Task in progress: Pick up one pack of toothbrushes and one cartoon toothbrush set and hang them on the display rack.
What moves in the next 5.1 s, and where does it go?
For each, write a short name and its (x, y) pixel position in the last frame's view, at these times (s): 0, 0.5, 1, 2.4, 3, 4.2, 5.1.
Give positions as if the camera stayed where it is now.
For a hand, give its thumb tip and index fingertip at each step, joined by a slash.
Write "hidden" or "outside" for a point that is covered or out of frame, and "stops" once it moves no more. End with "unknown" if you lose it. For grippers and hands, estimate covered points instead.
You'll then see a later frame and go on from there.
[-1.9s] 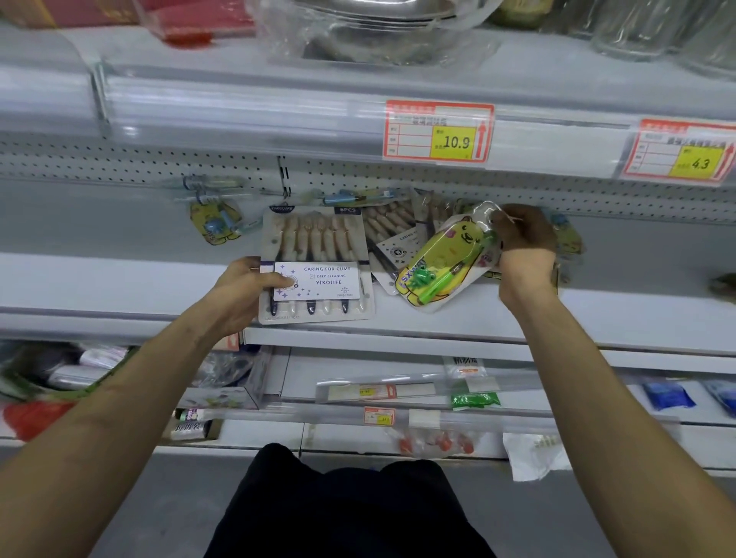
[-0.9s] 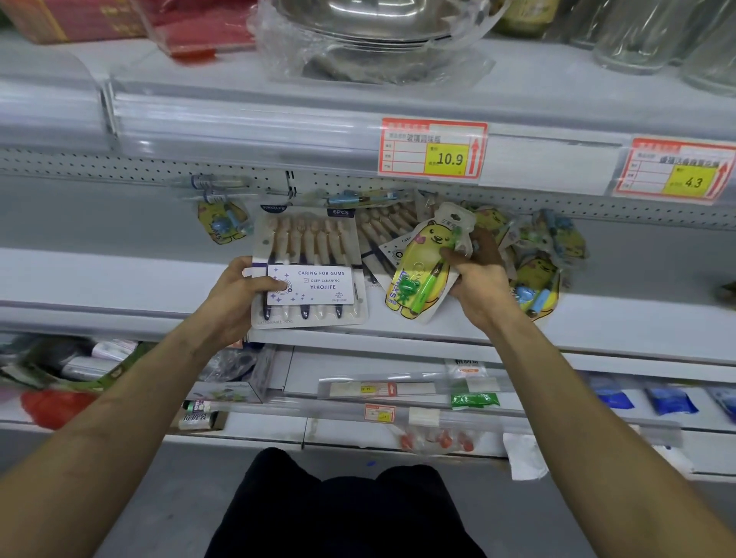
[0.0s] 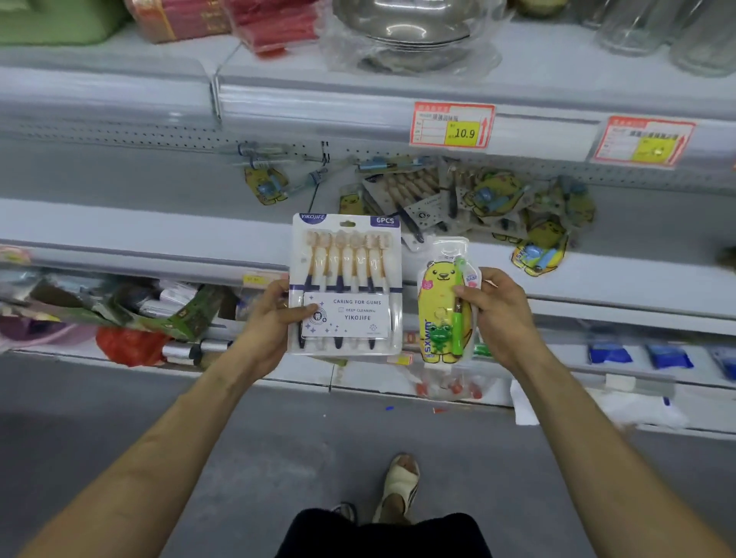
six-piece toothbrush pack: (346, 284) (558, 360) outside hidden hidden hidden hidden
yellow cartoon set with green toothbrush: (446, 303) (686, 462) outside hidden hidden hidden hidden
left hand: (315, 313)/(306, 291) (504, 366)/(500, 339) outside unknown
right hand: (453, 293)/(463, 280) (726, 461)/outside outside unknown

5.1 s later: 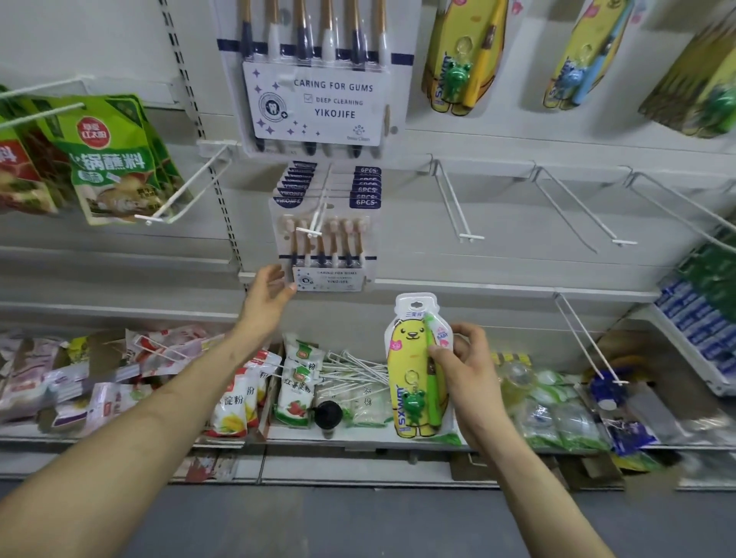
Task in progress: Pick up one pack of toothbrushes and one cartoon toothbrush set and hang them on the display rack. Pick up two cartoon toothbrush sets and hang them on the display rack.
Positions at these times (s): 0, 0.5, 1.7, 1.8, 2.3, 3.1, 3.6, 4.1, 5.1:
yellow cartoon set with green toothbrush: (419, 367) (421, 344) outside outside outside outside outside outside hidden
left hand: (296, 287)/(283, 267) (395, 343)/(392, 315) outside outside outside outside outside outside outside
right hand: (433, 348)/(444, 331) (442, 320)/(451, 305) outside outside outside outside outside outside unknown

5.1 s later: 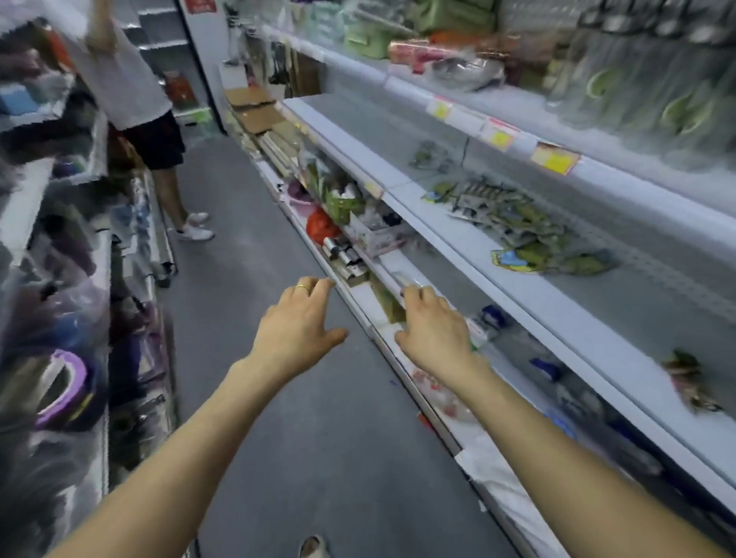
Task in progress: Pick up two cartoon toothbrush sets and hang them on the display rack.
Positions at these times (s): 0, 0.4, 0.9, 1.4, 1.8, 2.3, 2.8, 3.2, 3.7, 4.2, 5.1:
yellow cartoon set with blue toothbrush: (523, 213) (523, 213) (523, 213) (523, 213) (523, 213) (521, 214) (492, 223) (492, 228) (492, 232) (490, 229) (569, 304)
yellow cartoon set with blue toothbrush: (527, 255) (527, 255) (527, 255) (527, 255) (532, 281) (528, 273) (528, 272) (522, 268) (521, 256) (523, 258) (600, 354)
left hand: (347, 328)/(331, 280) (389, 256)/(390, 220) (438, 226)/(442, 205) (478, 209)/(476, 203) (512, 212)/(516, 199) (502, 223)/(512, 203) (482, 234)/(489, 220) (486, 231)/(486, 225) (485, 234)/(484, 231) (480, 233)/(480, 231) (545, 303)/(549, 305)
right hand: (403, 332)/(408, 304) (458, 298)/(473, 279) (491, 278)/(511, 266) (509, 248)/(523, 268) (521, 281)/(553, 277) (516, 273)/(548, 277) (508, 264)/(546, 273) (524, 268)/(554, 277) (522, 260)/(544, 256) (504, 259)/(543, 271) (580, 376)/(613, 366)

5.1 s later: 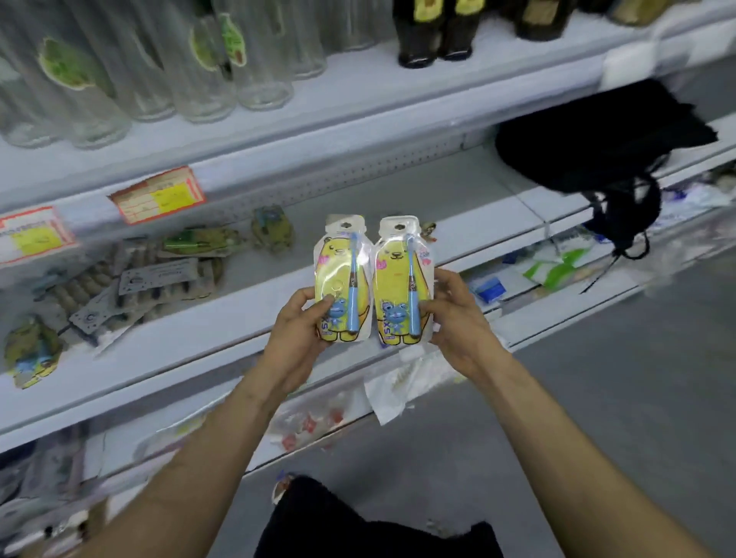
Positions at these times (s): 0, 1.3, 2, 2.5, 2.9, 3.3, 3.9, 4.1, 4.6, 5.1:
yellow cartoon set with blue toothbrush: (343, 280) outside hidden hidden hidden hidden hidden hidden hidden hidden
yellow cartoon set with blue toothbrush: (403, 282) outside hidden hidden hidden hidden hidden hidden hidden hidden
left hand: (332, 301)/(333, 298) outside unknown
right hand: (423, 310)/(420, 279) outside unknown

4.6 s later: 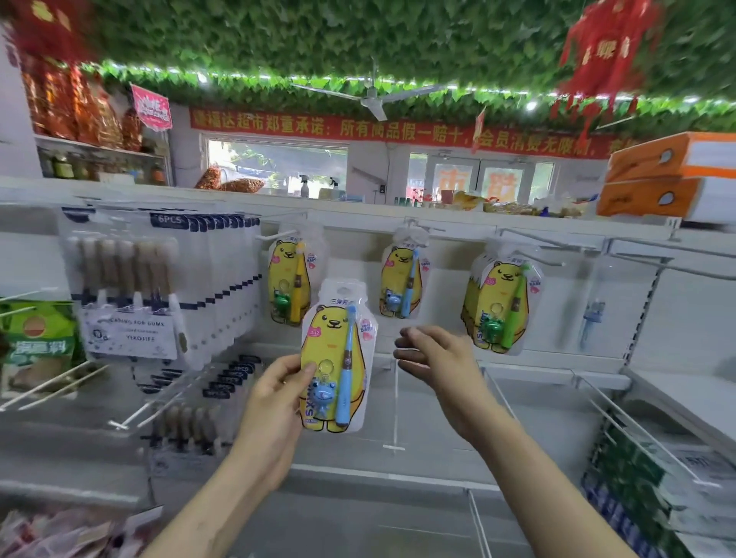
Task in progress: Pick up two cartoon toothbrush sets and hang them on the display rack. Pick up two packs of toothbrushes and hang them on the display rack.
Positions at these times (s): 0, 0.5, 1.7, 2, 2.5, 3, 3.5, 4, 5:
yellow cartoon set with blue toothbrush: (337, 358) (400, 349) (405, 285) (407, 281) (401, 281) hidden hidden hidden hidden
left hand: (313, 369)/(319, 363) (373, 334)/(381, 338) (384, 278)/(384, 285) (386, 276)/(386, 282) (447, 363)/(439, 340) outside outside unknown
right hand: (412, 332)/(402, 335) (445, 323)/(432, 328) (433, 273)/(429, 279) (430, 269)/(428, 274) (471, 349)/(471, 334) outside unknown

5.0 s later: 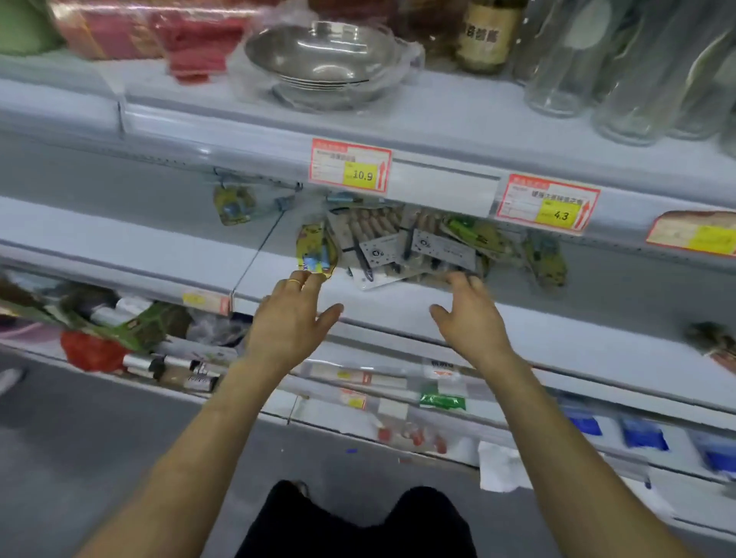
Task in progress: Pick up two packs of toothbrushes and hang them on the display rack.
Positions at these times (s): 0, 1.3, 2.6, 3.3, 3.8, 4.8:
six-piece toothbrush pack: (377, 242) (378, 254) (263, 345) outside hidden hidden
six-piece toothbrush pack: (444, 243) (455, 267) (385, 310) outside hidden hidden
left hand: (337, 306)/(319, 281) (363, 274)/(364, 260) (235, 385)/(205, 360) outside unknown
right hand: (434, 306)/(448, 281) (474, 298)/(469, 287) (432, 340)/(426, 314) outside unknown

